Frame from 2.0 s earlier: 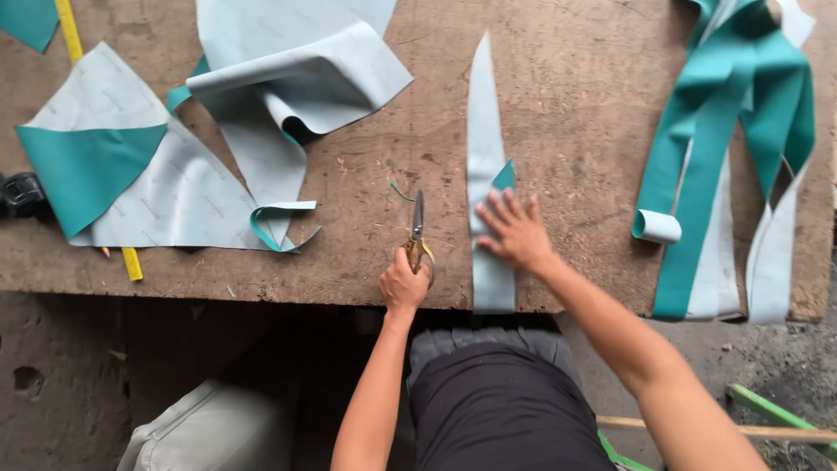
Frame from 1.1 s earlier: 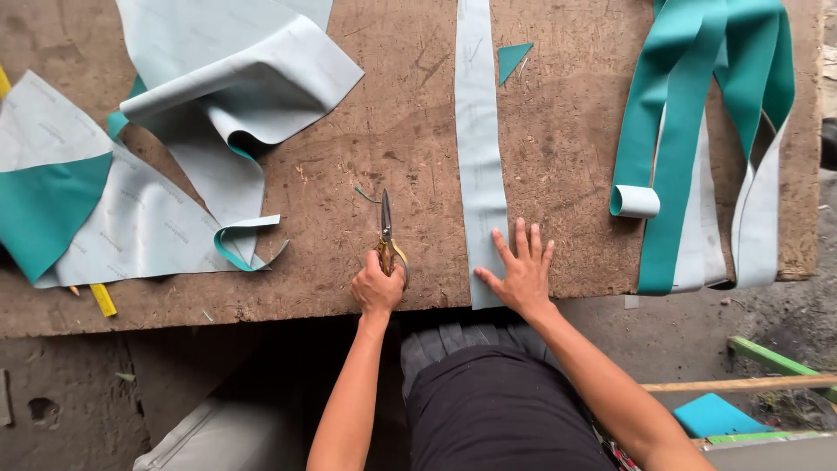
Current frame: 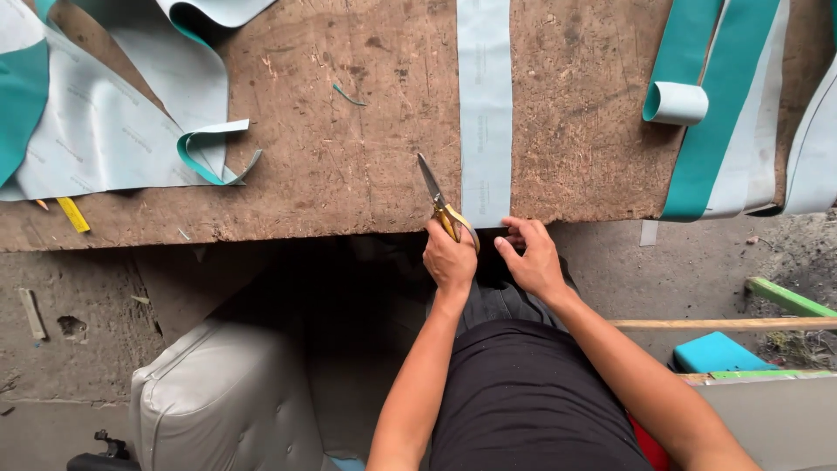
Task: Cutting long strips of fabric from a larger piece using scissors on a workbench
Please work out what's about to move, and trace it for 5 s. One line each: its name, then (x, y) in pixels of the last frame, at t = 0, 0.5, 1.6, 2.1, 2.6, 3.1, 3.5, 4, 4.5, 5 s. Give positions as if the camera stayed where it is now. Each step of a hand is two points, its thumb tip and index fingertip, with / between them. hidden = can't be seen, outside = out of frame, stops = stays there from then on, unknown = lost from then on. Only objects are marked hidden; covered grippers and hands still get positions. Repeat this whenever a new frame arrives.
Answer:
gold-handled scissors: (441, 205) (432, 217) (447, 262) (467, 275) stops
tapered pale blue fabric strip: (485, 98) (484, 107) (481, 131) (482, 150) (483, 152) (483, 149) (482, 149) (483, 150) (485, 154) (484, 157)
left hand: (460, 226)/(445, 227) (467, 235)/(450, 238) (474, 303)/(465, 280) (481, 315)/(475, 295) (481, 313)/(476, 296) (483, 315)/(475, 294) (479, 315)/(476, 299) (476, 311)/(473, 301) (478, 314)/(477, 297) (481, 312)/(479, 295)
right hand: (499, 241)/(505, 219) (500, 237)/(522, 206) (476, 242)/(481, 216) (471, 245)/(482, 216) (474, 247)/(487, 216) (472, 247)/(490, 212) (471, 248)/(489, 212) (471, 256)/(486, 216) (483, 253)/(490, 214) (483, 258)/(489, 218)

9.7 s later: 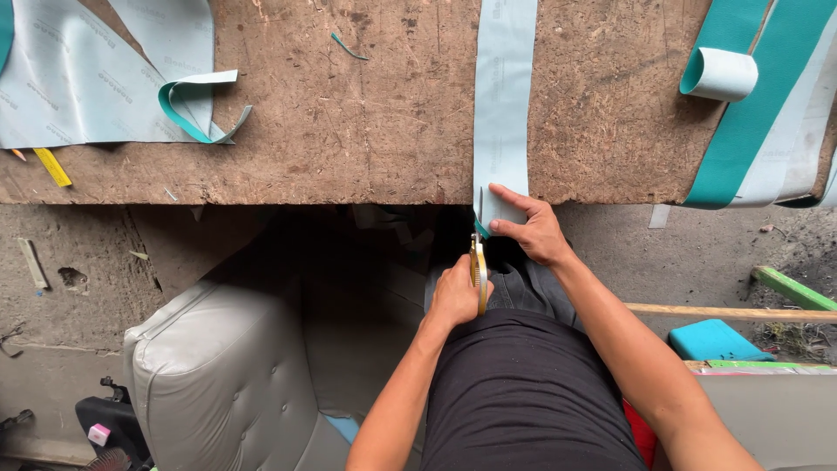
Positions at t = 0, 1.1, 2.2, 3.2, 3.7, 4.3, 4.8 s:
tapered pale blue fabric strip: (502, 131) (501, 144) (501, 147) (503, 151) (502, 152) stops

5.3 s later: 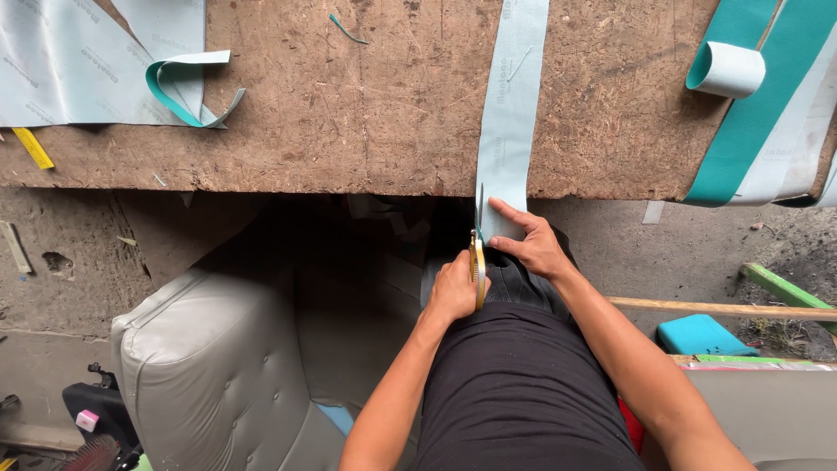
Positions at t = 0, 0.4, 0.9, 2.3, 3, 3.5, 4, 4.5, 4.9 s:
tapered pale blue fabric strip: (504, 157) (507, 155) (509, 161) (508, 164) (511, 165) (512, 168) (511, 174) (508, 179) (506, 183)
right hand: (489, 244)/(492, 200) (494, 222)/(499, 188) (489, 236)/(494, 196) (495, 216)/(505, 179) (494, 218)/(502, 179) (493, 223)/(501, 180) (494, 228)/(500, 185) (493, 236)/(497, 192) (493, 238)/(495, 194)

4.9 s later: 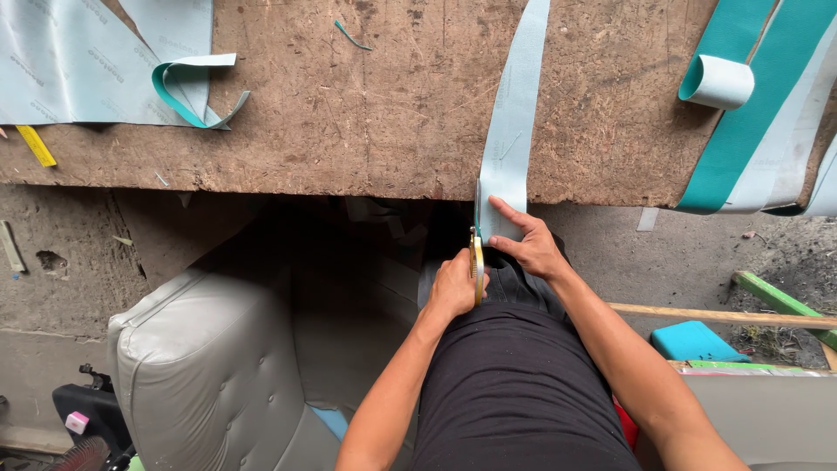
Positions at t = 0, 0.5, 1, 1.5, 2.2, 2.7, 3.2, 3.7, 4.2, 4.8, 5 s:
gold-handled scissors: (476, 234) (475, 231) (428, 205) (334, 89) (300, 156) (317, 90) (395, 187) (388, 156) (335, 112) (347, 96) (343, 109)
tapered pale blue fabric strip: (504, 187) (503, 192) (498, 189) (482, 178) (445, 10) (441, 13) outside (531, 18) (498, 51) outside outside
left hand: (484, 278)/(480, 274) (483, 276)/(479, 272) (462, 235)/(444, 220) (409, 102)/(379, 95) (332, 177)/(322, 184) (334, 129)/(291, 112) (412, 223)/(391, 218) (397, 194)/(383, 185) (340, 156)/(331, 139) (356, 126)/(338, 126) (352, 125)/(337, 130)
right hand: (490, 241)/(493, 198) (489, 246)/(491, 203) (496, 251)/(496, 201) (523, 261)/(520, 178) outside (472, 46)/outside (464, 96)/(499, 33) (467, 149)/(494, 86) (467, 127)/(496, 89) outside outside

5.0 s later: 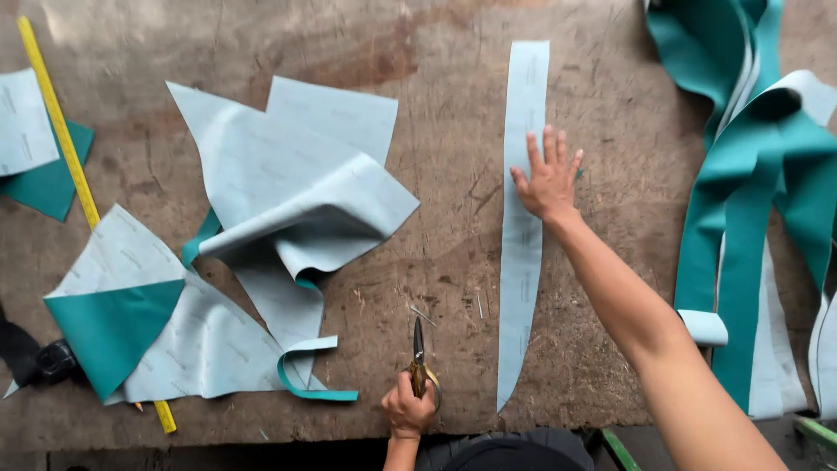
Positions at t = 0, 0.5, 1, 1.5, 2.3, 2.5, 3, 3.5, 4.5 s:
gold-handled scissors: (418, 364) (420, 361) (430, 388) (415, 375) (498, 222) (449, 277) (429, 346) (416, 400) (408, 362)
tapered pale blue fabric strip: (523, 222) (525, 226) (529, 278) (527, 280) (536, 280) (537, 284) (544, 260) (523, 292) (516, 299)
left hand: (428, 378)/(415, 381) (430, 378)/(416, 375) (437, 428)/(426, 414) (432, 408)/(421, 401) (479, 243)/(470, 221) (430, 292)/(422, 265) (448, 376)/(423, 369) (418, 443)/(408, 426) (419, 403)/(398, 398)
right hand: (513, 168)/(530, 133) (513, 370)/(526, 333) (527, 419)/(541, 411) (501, 361)/(519, 326) (636, 389)/(623, 348) (680, 322)/(648, 279) (552, 303)/(568, 277) (467, 400)/(484, 359) (549, 227)/(582, 232)

